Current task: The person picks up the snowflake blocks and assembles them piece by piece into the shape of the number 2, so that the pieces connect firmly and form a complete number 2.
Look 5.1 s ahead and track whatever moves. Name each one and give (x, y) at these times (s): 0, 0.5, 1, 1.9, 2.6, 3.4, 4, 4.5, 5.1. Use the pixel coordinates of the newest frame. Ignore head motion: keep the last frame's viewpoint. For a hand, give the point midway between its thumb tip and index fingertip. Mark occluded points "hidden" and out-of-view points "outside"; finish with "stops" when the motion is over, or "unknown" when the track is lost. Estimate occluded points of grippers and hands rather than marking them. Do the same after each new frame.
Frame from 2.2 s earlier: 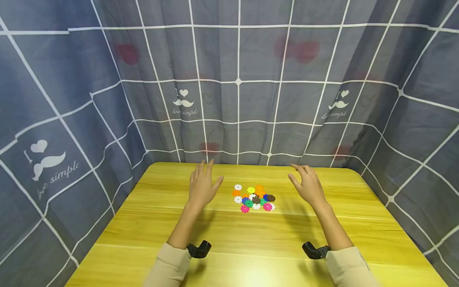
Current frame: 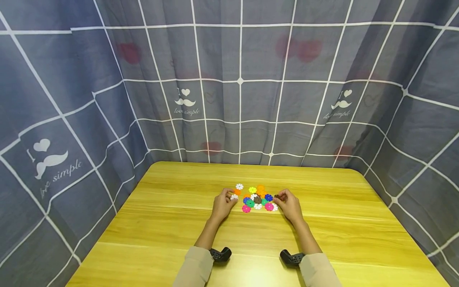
white snowflake block: (234, 197) (238, 199) (246, 205) (248, 208) (247, 210) (246, 209) (235, 204) (243, 207) (243, 205)
brown snowflake block: (277, 197) (276, 196) (261, 203) (258, 209) (255, 211) (254, 210) (266, 204) (258, 205) (259, 205)
left hand: (234, 197) (237, 199) (245, 207) (248, 208) (246, 212) (245, 211) (236, 204) (241, 207) (242, 206)
right hand: (276, 199) (273, 197) (258, 207) (255, 212) (253, 216) (252, 214) (261, 207) stops

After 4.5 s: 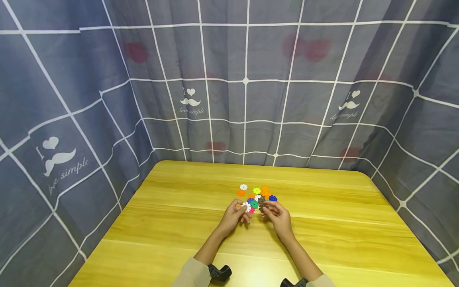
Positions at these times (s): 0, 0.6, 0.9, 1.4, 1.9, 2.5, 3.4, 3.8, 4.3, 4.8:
brown snowflake block: (263, 206) (263, 206) (262, 209) (259, 211) (258, 212) (258, 214) (256, 210) (252, 212) stops
pink snowflake block: (274, 207) (274, 207) (274, 207) (274, 207) (274, 207) (274, 207) (274, 207) (274, 207) (273, 207) (260, 210)
right hand: (263, 208) (264, 206) (263, 208) (260, 209) (258, 214) (257, 217) (258, 215) (261, 210) (273, 210) (258, 213)

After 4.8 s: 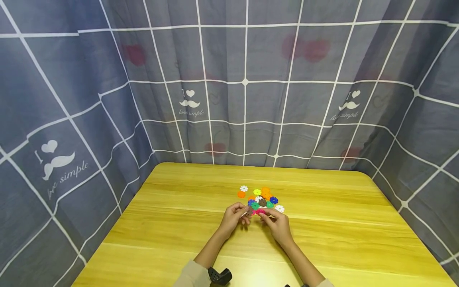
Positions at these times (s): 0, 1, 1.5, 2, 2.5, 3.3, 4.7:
right hand: (259, 215) (258, 220) (257, 220) (263, 213) (258, 213) (258, 218) (279, 211)

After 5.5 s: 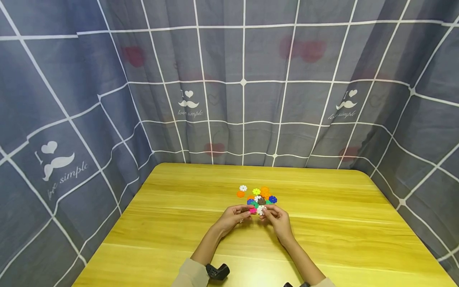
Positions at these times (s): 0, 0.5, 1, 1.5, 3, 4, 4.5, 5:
pink snowflake block: (252, 211) (252, 212) (251, 212) (250, 214) (242, 215) stops
white snowflake block: (261, 210) (260, 211) (259, 212) (255, 214) (249, 212) (249, 213) (249, 212) (244, 210)
brown snowflake block: (261, 201) (261, 201) (261, 201) (261, 201) (259, 211) (258, 213) (257, 212) (250, 208)
left hand: (251, 213) (252, 215) (251, 216) (252, 215) (247, 213) (245, 215) (246, 213) (242, 210)
right hand: (262, 211) (262, 212) (260, 214) (257, 212) (256, 216) (255, 220) (254, 216) (260, 208)

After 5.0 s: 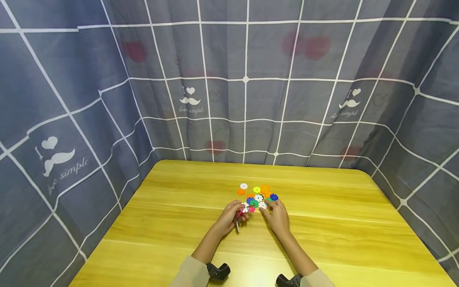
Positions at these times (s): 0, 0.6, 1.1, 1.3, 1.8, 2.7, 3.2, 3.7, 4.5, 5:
white snowflake block: (237, 227) (235, 228) (234, 230) (234, 231) (233, 232) (237, 237) stops
brown snowflake block: (237, 221) (234, 223) (234, 224) (233, 225) (233, 227) (233, 230) stops
pink snowflake block: (240, 214) (238, 216) (236, 218) (237, 219) (236, 221) (235, 223) stops
white snowflake block: (245, 208) (242, 210) (239, 208) (240, 209) (240, 211) (237, 217) stops
brown snowflake block: (250, 206) (247, 209) (244, 211) (245, 212) (246, 213) (243, 214) stops
white snowflake block: (263, 205) (260, 210) (257, 208) (256, 209) (256, 210) (249, 209) stops
green snowflake block: (255, 203) (255, 203) (255, 203) (255, 203) (255, 203) (255, 203) (256, 204) (258, 208) (256, 213) (255, 211)
right hand: (261, 207) (259, 212) (257, 209) (257, 209) (256, 212) (255, 206) (254, 205) (258, 210) (255, 218) (254, 215)

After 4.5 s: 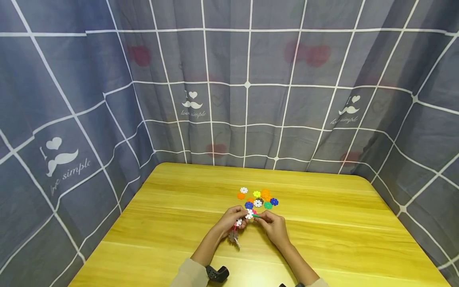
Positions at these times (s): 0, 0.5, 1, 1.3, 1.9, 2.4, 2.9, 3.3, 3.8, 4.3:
white snowflake block: (237, 242) (237, 243) (246, 244) (245, 243) (244, 245) (243, 248) (254, 253) (255, 251) (256, 245) (257, 246)
brown snowflake block: (233, 236) (233, 237) (240, 240) (239, 239) (237, 240) (237, 244) (247, 252) (247, 250) (248, 247) (250, 248)
pink snowflake block: (235, 228) (234, 228) (238, 231) (237, 231) (236, 232) (237, 236) (241, 246) (241, 245) stops
white snowflake block: (238, 222) (238, 222) (236, 223) (237, 223) (236, 224) (236, 228) (236, 239) stops
brown snowflake block: (244, 219) (243, 219) (240, 217) (240, 217) (239, 219) (240, 222) (237, 231) stops
white snowflake block: (250, 214) (249, 214) (244, 211) (244, 212) (244, 212) (244, 216) (239, 223) stops
green snowflake block: (257, 216) (256, 215) (249, 208) (250, 209) (250, 212) (250, 215) (243, 219) stops
pink snowflake block: (255, 213) (255, 213) (252, 213) (256, 213) (258, 212) (257, 213) (249, 214) (248, 212) stops
green snowflake block: (268, 205) (268, 205) (268, 205) (268, 205) (268, 205) (268, 205) (268, 205) (268, 205) (266, 210) (255, 214)
right hand: (256, 221) (255, 218) (252, 215) (253, 215) (258, 211) (256, 213) (262, 207) (266, 206) (264, 212) (256, 217)

